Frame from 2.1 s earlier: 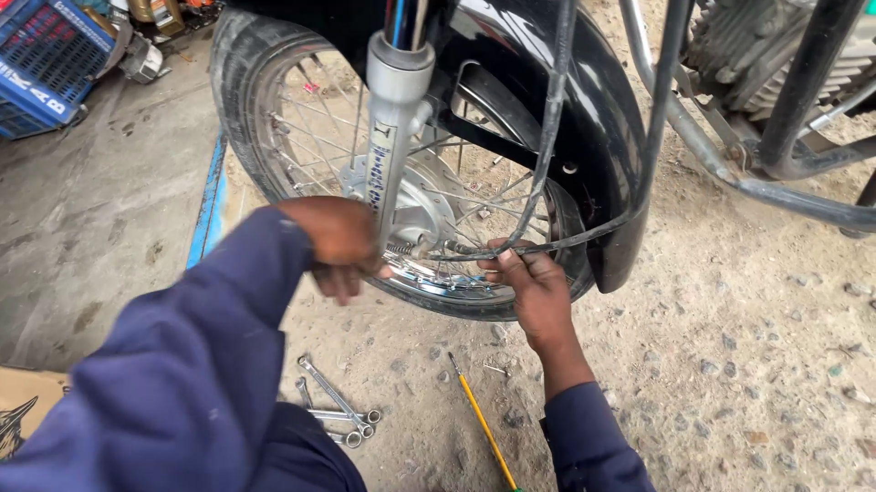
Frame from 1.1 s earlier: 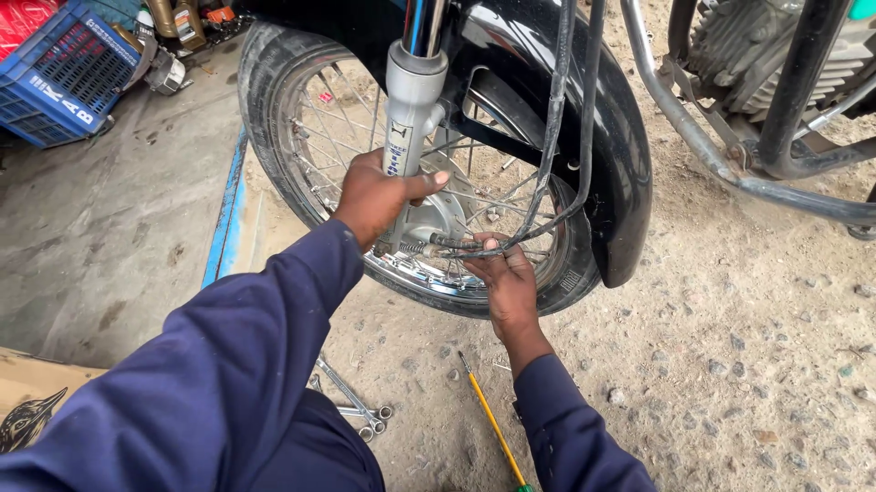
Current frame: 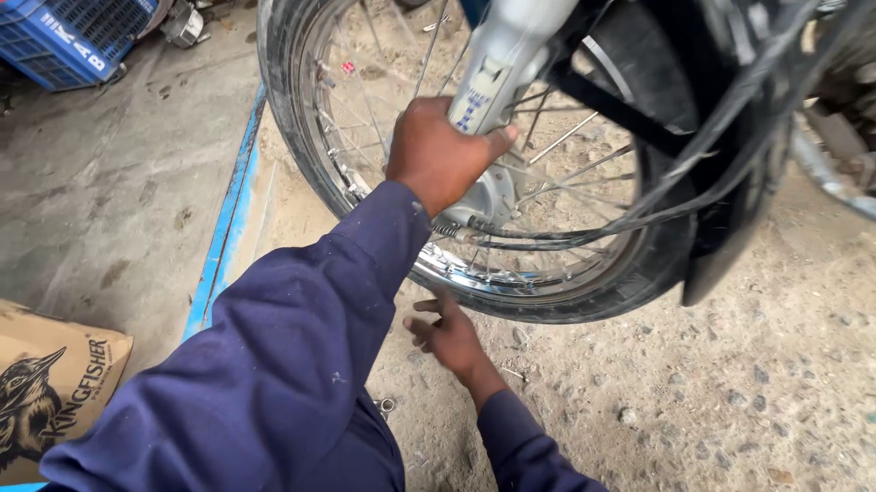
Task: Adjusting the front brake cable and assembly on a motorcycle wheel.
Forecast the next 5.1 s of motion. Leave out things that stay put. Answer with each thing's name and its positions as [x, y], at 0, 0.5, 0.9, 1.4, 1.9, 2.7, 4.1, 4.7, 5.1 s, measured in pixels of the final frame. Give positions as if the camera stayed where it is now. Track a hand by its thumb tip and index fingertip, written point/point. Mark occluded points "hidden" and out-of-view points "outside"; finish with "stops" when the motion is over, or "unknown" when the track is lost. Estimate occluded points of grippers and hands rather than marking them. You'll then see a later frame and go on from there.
spoked motorcycle front wheel: [465, 171] [455, 164] [433, 147] [400, 132] stops
left hand: [513, 133]/[485, 127] [503, 137]/[475, 126] [507, 124]/[481, 111] [493, 111]/[467, 94] [483, 109]/[457, 91] [480, 108]/[458, 88] [474, 100]/[451, 81] [475, 107]/[449, 85] [483, 108]/[457, 88]
right hand: [410, 316]/[429, 285] [433, 262]/[432, 244] [532, 281]/[527, 261] [501, 231]/[507, 229] [489, 212]/[491, 213] [476, 209]/[480, 216] stops

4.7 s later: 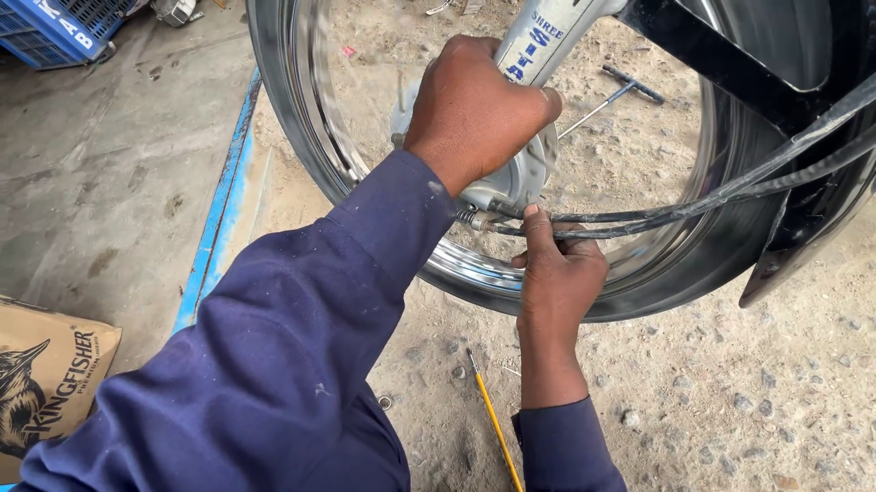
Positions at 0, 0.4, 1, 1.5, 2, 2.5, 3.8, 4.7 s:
spoked motorcycle front wheel: [486, 126] [486, 126] [486, 126] [515, 138] [504, 104] [502, 123] [501, 161] [497, 140]
left hand: [549, 103]/[513, 77] [558, 104]/[523, 80] [499, 93]/[530, 39] [320, 176]/[341, 106] [372, 170]/[390, 137] [451, 297]/[447, 286] [330, 193]/[327, 186] [471, 304]/[491, 308]
right hand: [533, 208]/[532, 226] [537, 211]/[533, 226] [457, 212]/[516, 179] [460, 174]/[504, 180] [463, 166]/[498, 169] [452, 172]/[494, 173] [528, 384]/[525, 388] [523, 366]/[533, 361]

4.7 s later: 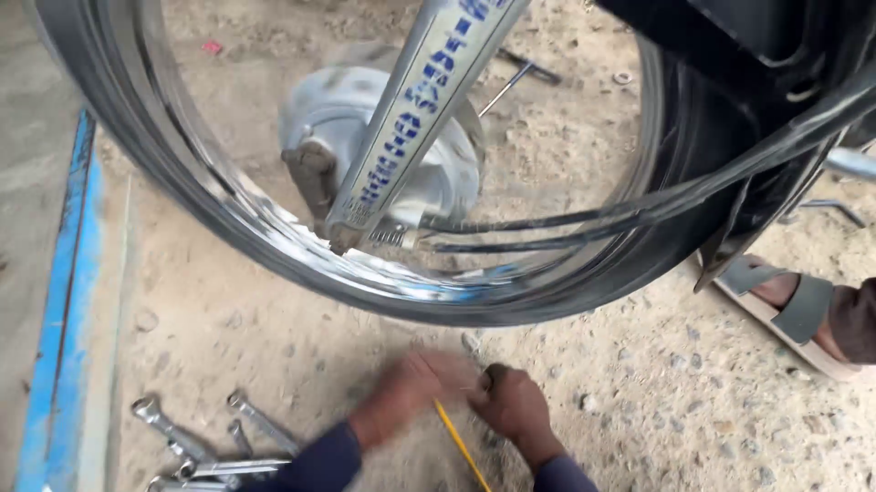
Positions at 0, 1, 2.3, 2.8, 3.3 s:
yellow screwdriver with green handle: [463, 448] [463, 448] [384, 435] [388, 428] [368, 444]
left hand: [410, 333]/[434, 332] [376, 373]/[386, 372] [302, 309]/[317, 311] [298, 311]/[312, 311] [309, 308]/[324, 308]
right hand: [479, 389]/[489, 379] [441, 412]/[460, 410] [364, 409]/[370, 420] [368, 409]/[374, 400] [355, 409]/[352, 427]

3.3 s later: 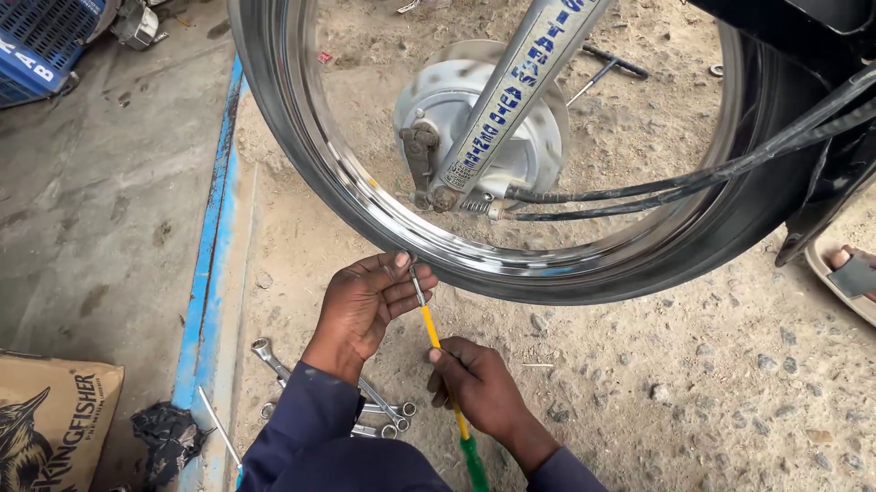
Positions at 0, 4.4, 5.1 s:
yellow screwdriver with green handle: [446, 377] [480, 103] [388, 149]
left hand: [400, 258]/[410, 262] outside outside
right hand: [433, 352]/[429, 369] [683, 273]/[658, 253] [508, 198]/[513, 193]

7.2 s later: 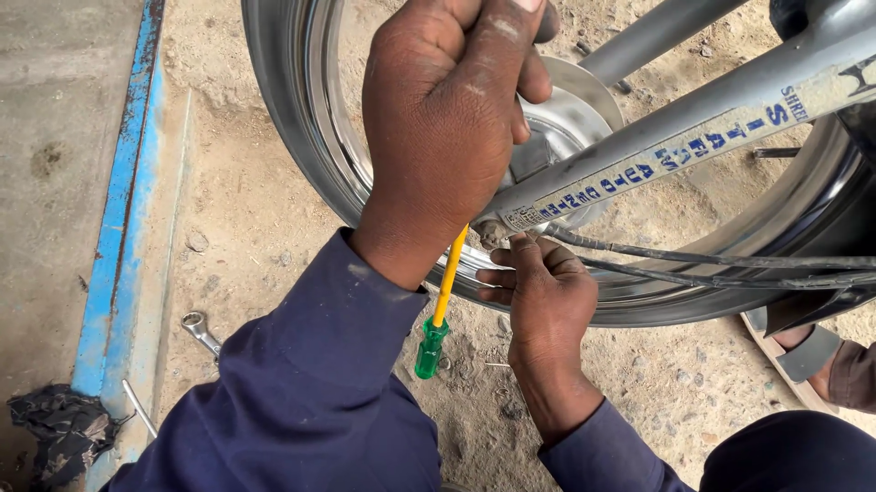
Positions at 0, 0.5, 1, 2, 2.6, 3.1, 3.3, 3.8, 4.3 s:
left hand: outside/[548, 44] outside/[549, 37] [522, 1]/[548, 40] outside/[552, 32] outside/[548, 26] outside/[549, 15] outside/[550, 19] outside/[550, 31] [509, 2]/[544, 21]
right hand: [524, 237]/[510, 244] [529, 237]/[509, 247] [533, 237]/[505, 239] [525, 236]/[506, 245] [525, 232]/[511, 248] [527, 228]/[515, 241] [528, 230]/[513, 250] [539, 226]/[510, 245] [541, 227]/[508, 243]

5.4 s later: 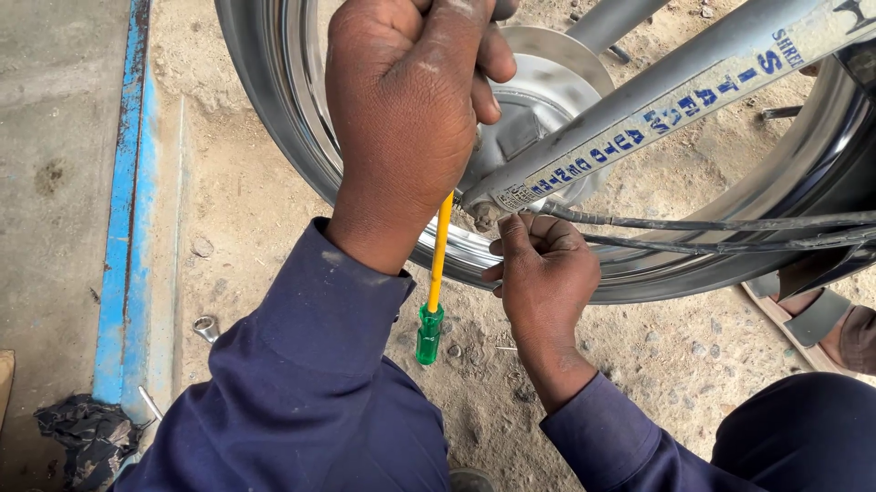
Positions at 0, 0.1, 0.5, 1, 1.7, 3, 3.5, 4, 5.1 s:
yellow screwdriver with green handle: [441, 241] [440, 240] [442, 240] [445, 239] [442, 239] [403, 223] [375, 180] [362, 160] [473, 262]
left hand: outside outside outside/[506, 5] outside outside outside/[444, 13] [382, 36]/[387, 59] [370, 38]/[384, 77] outside/[490, 13]
right hand: [510, 216]/[510, 224] [510, 215]/[506, 223] [515, 214]/[501, 229] [531, 209]/[499, 227] [511, 216]/[517, 223] [480, 240]/[452, 241] unknown

